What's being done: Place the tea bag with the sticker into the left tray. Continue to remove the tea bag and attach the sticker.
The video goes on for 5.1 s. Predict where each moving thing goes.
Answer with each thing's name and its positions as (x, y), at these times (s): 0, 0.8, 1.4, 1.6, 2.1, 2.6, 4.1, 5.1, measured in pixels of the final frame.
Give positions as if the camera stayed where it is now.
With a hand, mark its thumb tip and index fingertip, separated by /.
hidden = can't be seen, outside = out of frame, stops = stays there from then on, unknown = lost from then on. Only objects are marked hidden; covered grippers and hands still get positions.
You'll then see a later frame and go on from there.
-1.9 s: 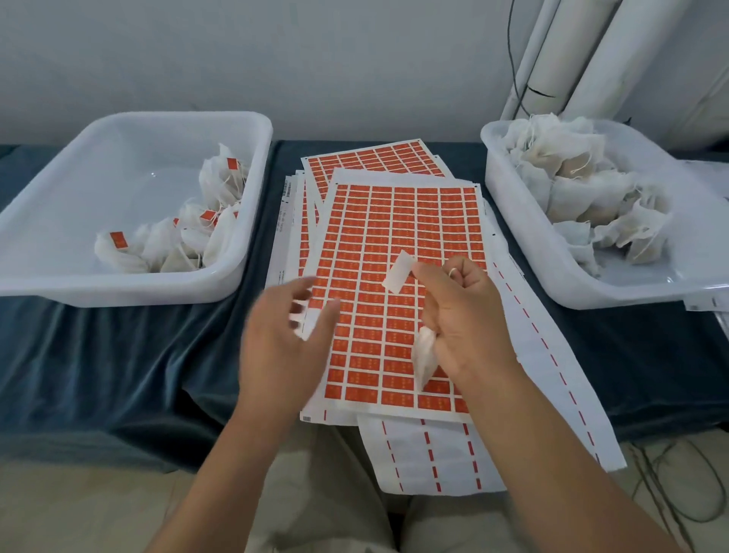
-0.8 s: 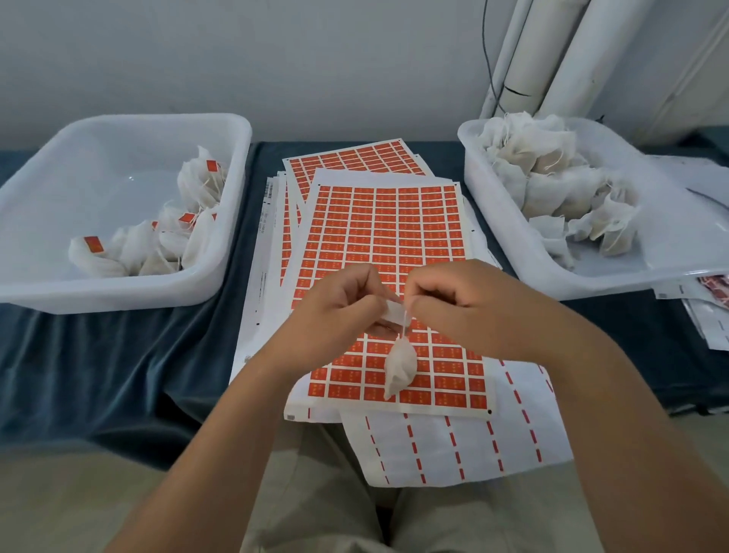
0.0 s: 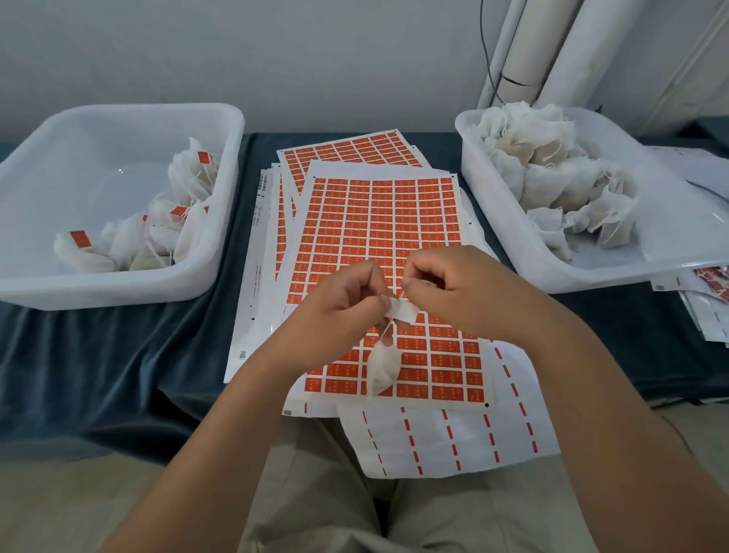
white tea bag: (383, 367) (371, 363) (371, 367) (370, 367) (368, 360) (369, 362) (312, 352) (130, 247)
red sticker with white back: (401, 309) (380, 301) (392, 318) (394, 318) (371, 300) (380, 301) (323, 264) hidden
left hand: (385, 298)/(387, 310) (370, 279)/(389, 291) (382, 292)/(396, 312) (384, 295)/(395, 311) (367, 279)/(379, 287) (371, 282)/(384, 292) (324, 256)/(332, 273) (158, 157)/(163, 155)
right hand: (403, 281)/(411, 299) (397, 274)/(395, 286) (398, 276)/(395, 286) (397, 277)/(394, 289) (373, 294)/(377, 298) (384, 294)/(377, 300) (413, 271)/(391, 277) (420, 277)/(403, 289)

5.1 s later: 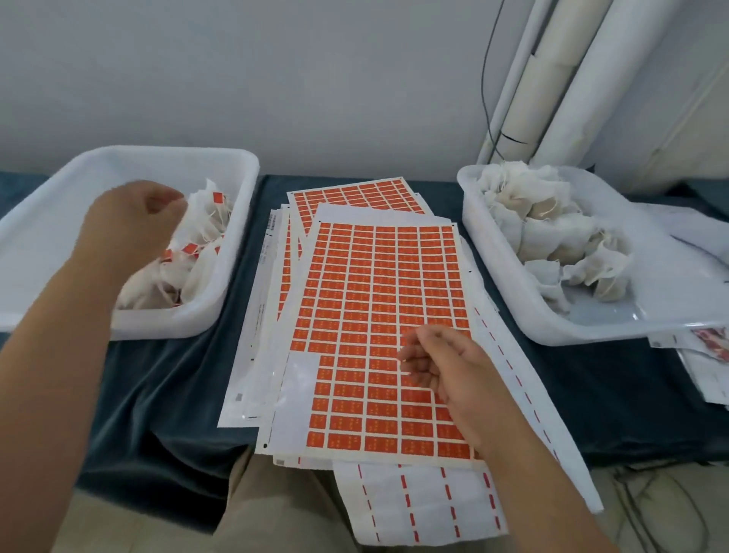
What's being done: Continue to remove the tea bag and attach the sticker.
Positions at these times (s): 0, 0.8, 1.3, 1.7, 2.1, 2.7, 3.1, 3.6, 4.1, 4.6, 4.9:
white tea bag: (543, 276) (543, 276) (551, 282) (569, 283) (594, 281) (433, 356) (411, 386) (410, 391) (392, 377) (390, 417) (382, 412)
left hand: (178, 201)/(183, 198) (394, 353)/(390, 356) (395, 358)/(388, 361) (394, 360)/(387, 361) (409, 359)/(394, 345) (423, 327)/(450, 326) (405, 340)/(402, 339) (431, 351)/(435, 349) (407, 331)/(421, 359) (400, 334)/(405, 385) (387, 337)/(399, 380)
right hand: (422, 328)/(405, 339) (549, 286)/(558, 298) (547, 254)/(556, 274) (568, 274)/(567, 252) (575, 248)/(570, 242) (464, 329)/(436, 327) (441, 343)/(444, 374) (432, 323)/(433, 367) (429, 327)/(443, 371) (446, 326)/(469, 355) (457, 320)/(469, 351)

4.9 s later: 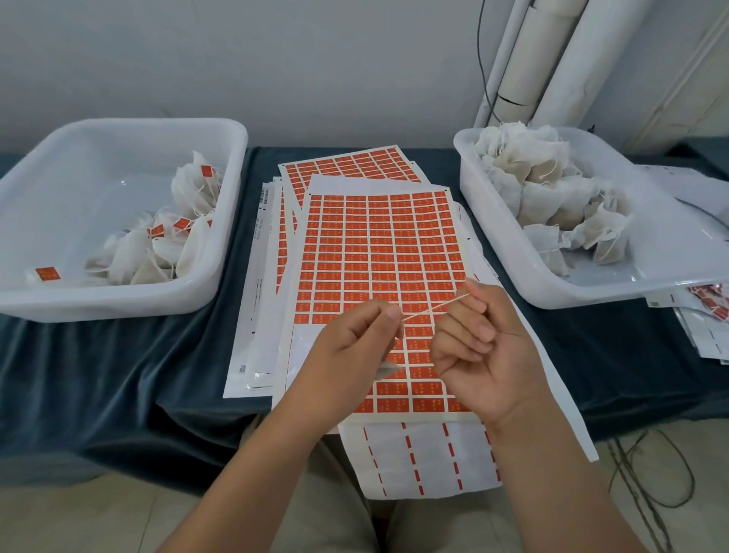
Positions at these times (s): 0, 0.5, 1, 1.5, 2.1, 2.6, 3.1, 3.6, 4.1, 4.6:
white tea bag: (385, 367) (433, 387) (414, 397) hidden hidden hidden (419, 369) (396, 388) (402, 390) (373, 389)
red sticker with white back: hidden hidden hidden (342, 292) (346, 310) (362, 299) (408, 276) (386, 285) (391, 296) (397, 307)
sheet of red stickers: (382, 291) (382, 291) (375, 295) (395, 281) (390, 304) (391, 321) (395, 315) stops
left hand: (387, 301)/(400, 342) (298, 280)/(323, 288) (318, 298)/(304, 285) (348, 309)/(343, 294) (346, 318)/(343, 326) (332, 325)/(343, 326) (347, 301)/(345, 299) (370, 291)/(384, 282) (375, 295)/(384, 310) (390, 299)/(396, 318)
right hand: (457, 281)/(470, 311) (480, 268)/(472, 303) (435, 295)/(425, 309) (343, 302)/(342, 272) (346, 321)/(342, 312) (370, 296)/(362, 305) (426, 271)/(421, 295) (406, 289)/(392, 295) (387, 327)/(381, 356) (410, 275)/(395, 303)

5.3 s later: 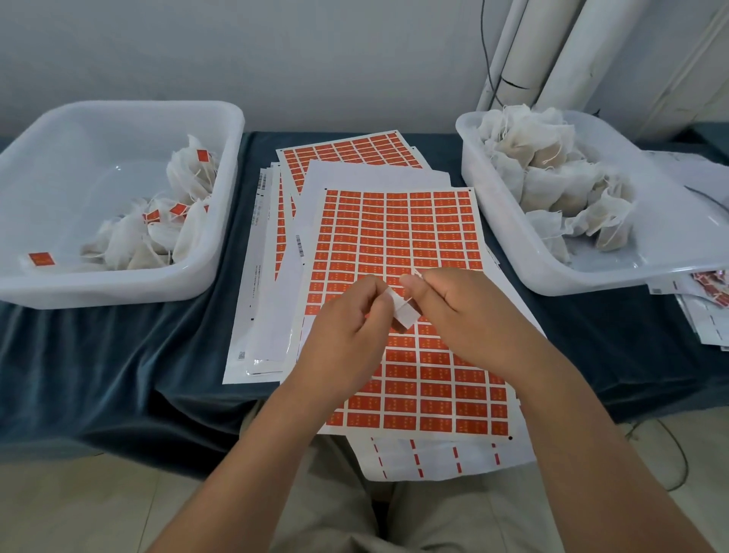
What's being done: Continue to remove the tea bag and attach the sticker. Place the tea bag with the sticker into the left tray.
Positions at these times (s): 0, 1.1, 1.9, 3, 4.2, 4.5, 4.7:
white tea bag: hidden (349, 394) (356, 372) (354, 372) (174, 184) (184, 189) (184, 189)
red sticker with white back: (403, 309) (401, 328) (387, 305) (378, 306) (175, 152) (186, 203) (186, 203)
left hand: (385, 285)/(403, 303) (396, 310)/(399, 333) (376, 287)/(385, 293) (369, 288)/(385, 297) (161, 125)/(181, 154) (290, 179)/(298, 208) (365, 275)/(367, 294)
right hand: (407, 273)/(409, 310) (404, 288)/(408, 319) (395, 275)/(378, 308) (386, 299)/(373, 312) (446, 280)/(430, 305) (577, 185)/(573, 185) (609, 221)/(611, 189)

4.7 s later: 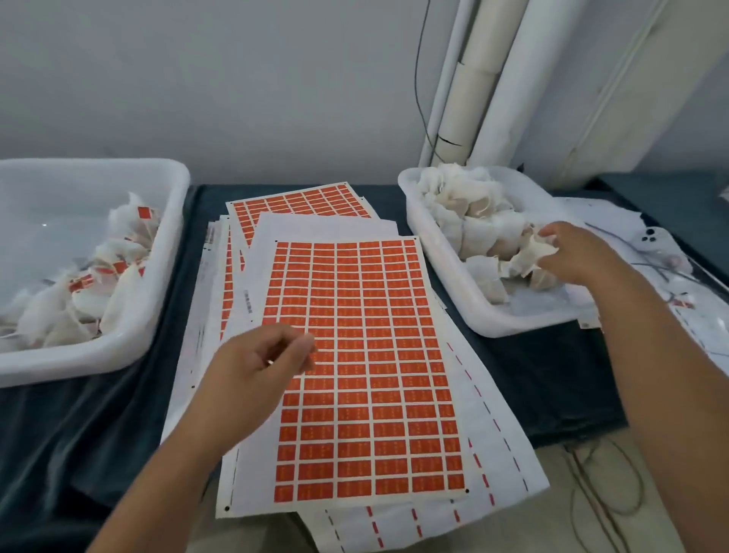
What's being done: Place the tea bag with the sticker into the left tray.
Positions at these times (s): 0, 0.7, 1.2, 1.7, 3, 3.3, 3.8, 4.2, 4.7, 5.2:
white tea bag: (532, 253) (510, 236) (374, 316) (338, 360) (336, 419) (339, 441) (360, 434) (361, 436) (366, 439) hidden
left hand: (308, 339)/(313, 356) (330, 364)/(336, 374) (395, 351)/(392, 300) (342, 314)/(358, 314) (335, 351)/(348, 388) (340, 368)/(359, 392) (215, 328)/(225, 332) (245, 345)/(246, 355) (258, 366)/(257, 354) (275, 372)/(285, 362)
right hand: (537, 265)/(535, 237) (516, 224)/(516, 236) (365, 321)/(356, 332) (372, 317)/(357, 326) (392, 335)/(406, 352) (386, 332)/(380, 352) (373, 348)/(381, 366) (372, 349)/(379, 373) (374, 346)/(377, 370) (283, 368)/(277, 335)

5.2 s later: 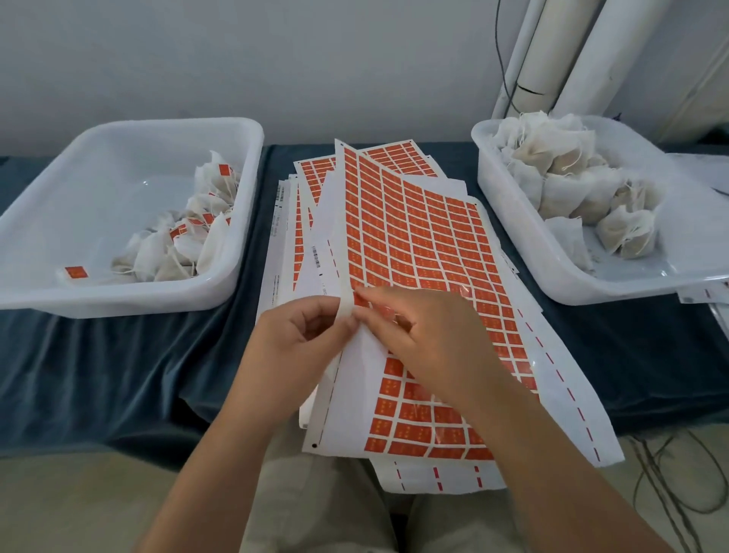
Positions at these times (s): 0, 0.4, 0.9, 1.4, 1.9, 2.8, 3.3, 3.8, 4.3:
white tea bag: hidden hidden hidden hidden (432, 374) (416, 387) (408, 387) (391, 396) (386, 390)
red sticker with white back: (360, 299) (363, 309) (362, 313) (365, 312) (416, 279) (384, 293) (418, 314) (414, 321) (410, 326)
sheet of red stickers: (410, 306) (409, 313) (406, 316) (406, 323) (417, 328) stops
left hand: (353, 314)/(360, 308) (355, 323)/(361, 322) (352, 324)/(356, 325) (354, 325)/(360, 326) (336, 315)/(314, 289) (369, 291)/(376, 295) (407, 306)/(413, 319) (403, 308)/(416, 317) (394, 290)/(408, 316)
right hand: (361, 310)/(352, 281) (366, 323)/(364, 311) (361, 322)/(359, 319) (370, 309)/(362, 316) (429, 272)/(427, 296) (422, 315)/(424, 278) (429, 299)/(426, 301) (418, 301)/(413, 306) (411, 304)/(408, 306)

